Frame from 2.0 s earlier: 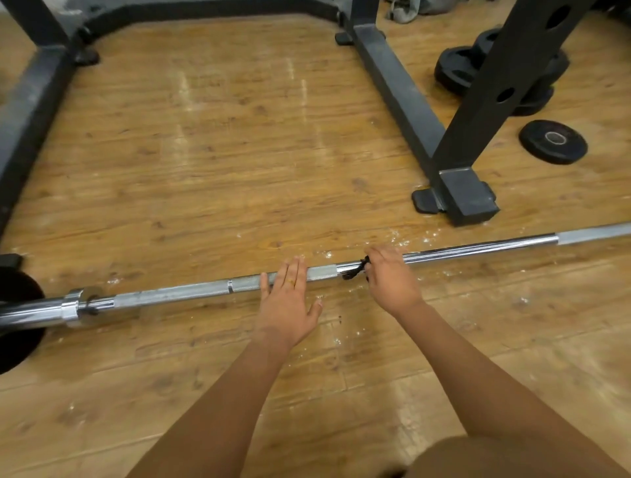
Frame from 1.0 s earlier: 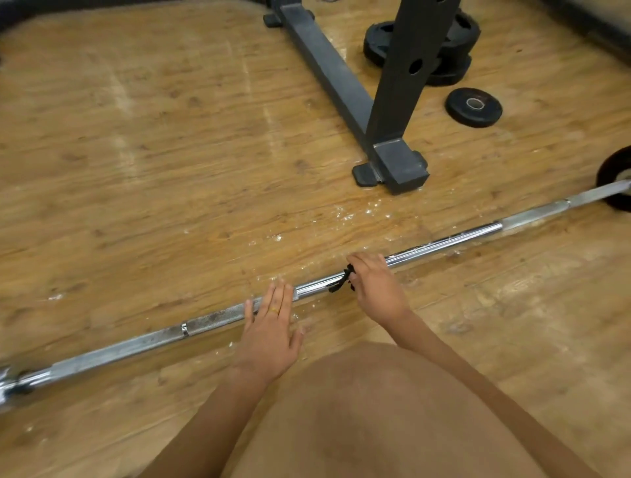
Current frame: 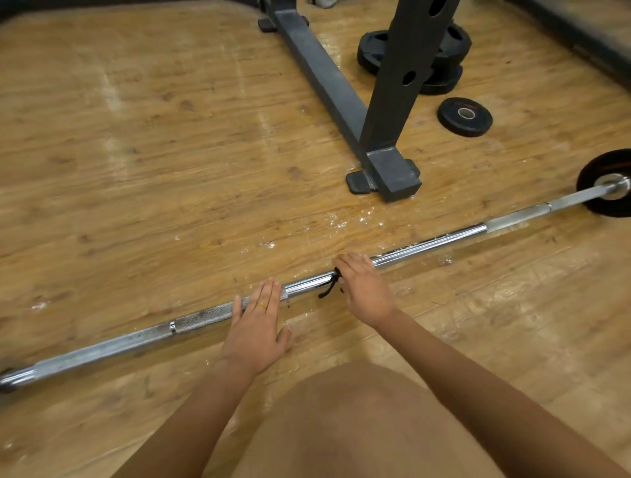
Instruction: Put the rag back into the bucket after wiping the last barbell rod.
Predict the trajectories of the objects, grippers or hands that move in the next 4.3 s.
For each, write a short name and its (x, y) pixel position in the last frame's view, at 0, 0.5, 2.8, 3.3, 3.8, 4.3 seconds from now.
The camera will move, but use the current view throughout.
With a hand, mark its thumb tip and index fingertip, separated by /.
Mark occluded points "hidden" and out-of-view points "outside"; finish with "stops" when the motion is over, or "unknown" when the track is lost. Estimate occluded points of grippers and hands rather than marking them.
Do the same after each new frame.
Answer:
black rag: (334, 279) (341, 252) (368, 289) (370, 291) (376, 296) (387, 290)
chrome barbell with small black plates: (387, 258) (378, 238) (402, 278) (409, 280) (414, 283) (401, 282)
left hand: (290, 318)/(276, 276) (285, 292)/(266, 256) (301, 322)/(285, 314) (310, 331)/(295, 294) (316, 334)/(295, 298) (360, 313)/(336, 278)
right hand: (344, 277)/(336, 257) (351, 250)/(342, 237) (381, 289)/(371, 270) (380, 290)/(373, 270) (384, 295)/(380, 282) (398, 294)/(389, 272)

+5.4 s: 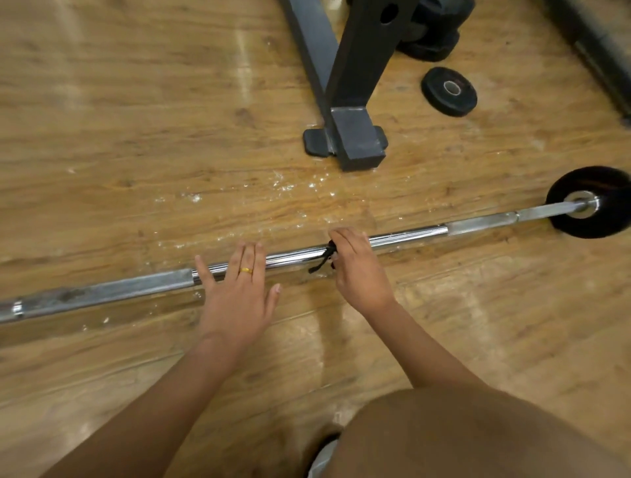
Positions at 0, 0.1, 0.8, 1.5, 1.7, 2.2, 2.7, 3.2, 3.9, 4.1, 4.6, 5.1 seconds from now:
black rag: (328, 253) (328, 253) (338, 266) (342, 265) (333, 270) (349, 279) (343, 314) (362, 313) (360, 269) (357, 259) (361, 245) (375, 238)
chrome barbell with small black plates: (329, 252) (331, 254) (336, 264) (343, 262) (341, 264) (345, 279) (354, 311) (357, 316) (350, 280) (347, 270) (342, 252) (338, 248)
left hand: (276, 281)/(254, 247) (275, 285)/(254, 251) (275, 302)/(257, 262) (304, 279)/(291, 249) (302, 282)/(291, 255) (303, 310)/(294, 273) (308, 359)/(304, 314) (313, 366)/(305, 319) (315, 323)/(314, 280) (335, 314)/(328, 272) (336, 288)/(324, 249) (325, 286)/(321, 242)
right hand: (339, 257)/(332, 234) (340, 260)/(333, 237) (351, 271)/(348, 244) (356, 271)/(348, 243) (344, 277)/(341, 248) (361, 285)/(357, 257) (356, 325)/(354, 292) (372, 324)/(372, 292) (373, 272)/(367, 256) (369, 262)/(364, 247) (371, 250)/(365, 233) (386, 240)/(382, 225)

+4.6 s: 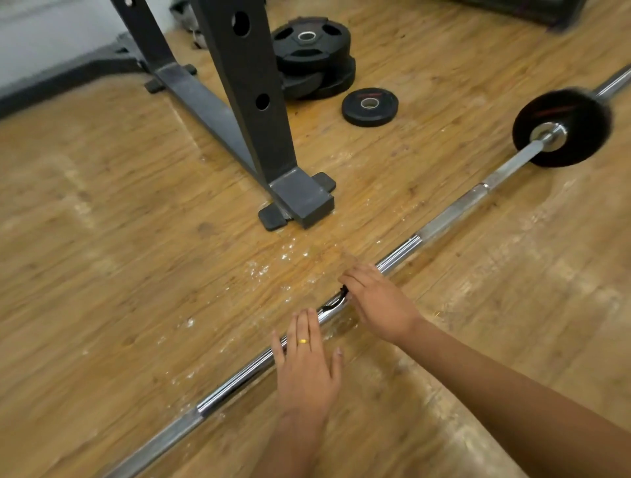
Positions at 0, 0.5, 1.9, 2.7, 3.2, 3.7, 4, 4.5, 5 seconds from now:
black rag: (342, 294) (352, 280) (372, 266) (403, 303) (408, 326) (439, 311) (439, 323) (424, 312) (420, 280)
chrome barbell with small black plates: (327, 309) (323, 306) (318, 308) (353, 345) (363, 362) (378, 367) (378, 380) (364, 371) (360, 333)
left hand: (337, 349)/(310, 315) (329, 349)/(305, 309) (355, 302)/(328, 275) (397, 360)/(369, 318) (403, 391)/(385, 342) (417, 419)/(396, 357) (422, 428)/(405, 366) (396, 416)/(385, 359) (399, 344)/(374, 307)
right hand: (351, 294)/(342, 280) (363, 277)/(353, 264) (379, 259)/(372, 242) (411, 300)/(399, 281) (418, 322)/(403, 300) (449, 306)/(438, 283) (449, 318)/(437, 295) (435, 309)/(426, 285) (432, 281)/(418, 261)

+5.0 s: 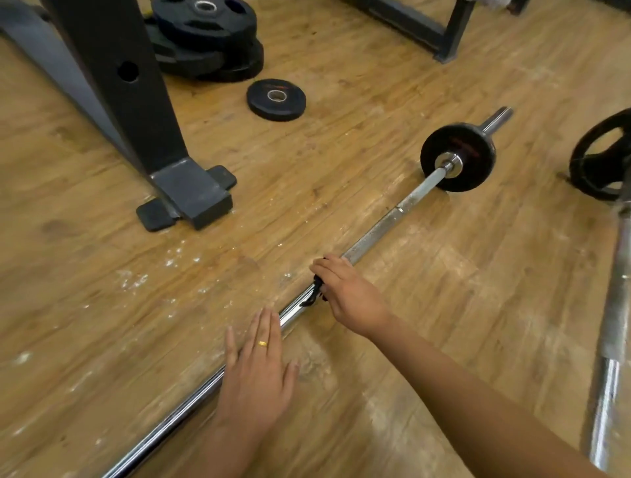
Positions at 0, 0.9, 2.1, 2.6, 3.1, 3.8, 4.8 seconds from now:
black rag: (317, 287) (323, 258) (322, 281) (339, 306) (344, 340) (359, 325) (338, 273)
chrome barbell with small black plates: (251, 349) (239, 333) (260, 343) (270, 385) (277, 413) (285, 411) (273, 337)
left hand: (292, 357)/(268, 318) (284, 332)/(254, 301) (325, 339)/(296, 298) (340, 358)/(323, 318) (345, 378)/(316, 335) (344, 390)/(323, 343) (335, 345)/(319, 305)
right hand: (327, 287)/(315, 267) (332, 254)/(321, 241) (333, 276)/(321, 261) (346, 298)/(334, 281) (358, 342)/(340, 319) (368, 322)/(353, 306) (349, 269)/(337, 251)

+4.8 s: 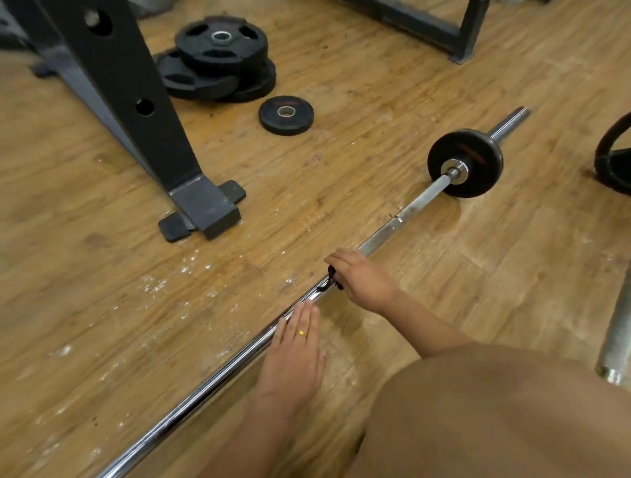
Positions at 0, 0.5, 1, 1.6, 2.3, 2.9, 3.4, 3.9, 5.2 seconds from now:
black rag: (331, 278) (324, 262) (306, 253) (297, 238) (309, 220) (307, 230) (331, 226) (346, 229) (386, 238)
chrome barbell with small black plates: (266, 337) (265, 315) (247, 298) (239, 283) (218, 284) (226, 284) (250, 287) (263, 289) (305, 324)
left hand: (323, 346)/(311, 309) (319, 322)/(298, 280) (302, 299)/(281, 268) (295, 281)/(268, 253) (285, 265)/(260, 245) (296, 274)/(266, 256) (329, 271)/(303, 236) (337, 257)/(315, 224) (369, 351)/(353, 289)
right hand: (341, 274)/(331, 257) (334, 253)/(324, 236) (320, 247)/(303, 231) (306, 235)/(297, 226) (316, 220)/(309, 204) (314, 225)/(304, 213) (339, 225)/(330, 204) (354, 226)/(346, 208) (389, 235)/(385, 222)

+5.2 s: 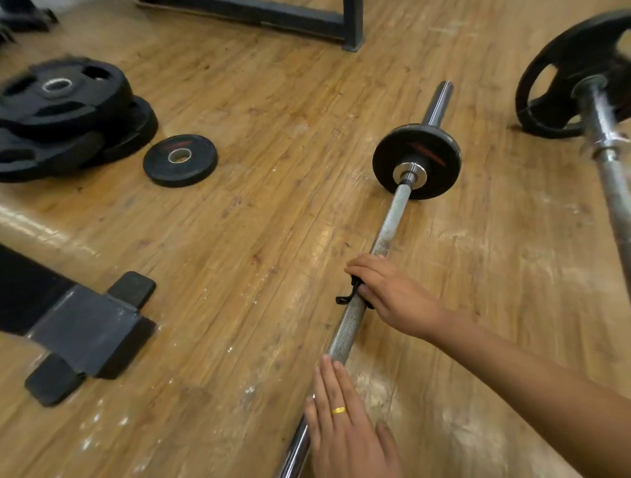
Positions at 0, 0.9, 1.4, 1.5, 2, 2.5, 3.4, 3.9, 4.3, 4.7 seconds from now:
black rag: (355, 289) (344, 297) (307, 282) (302, 278) (296, 279) (298, 280) (322, 241) (315, 249) (319, 257) (334, 270)
chrome barbell with small black plates: (292, 467) outside outside outside outside outside (218, 438) (212, 447) (215, 456) outside
left hand: (393, 467)/(339, 376) (359, 393)/(329, 344) (321, 379)/(301, 344) (312, 362)/(284, 325) (308, 352)/(267, 307) (307, 369)/(269, 312) (324, 342)/(286, 300) (324, 335)/(284, 295) (329, 338)/(291, 297) (347, 355)/(311, 310)
right hand: (358, 286)/(347, 268) (351, 293)/(334, 278) (312, 276)/(299, 270) (311, 273)/(296, 266) (310, 280)/(293, 269) (304, 275)/(289, 256) (329, 238)/(314, 220) (326, 243)/(310, 225) (333, 252)/(313, 232) (346, 264)/(326, 247)

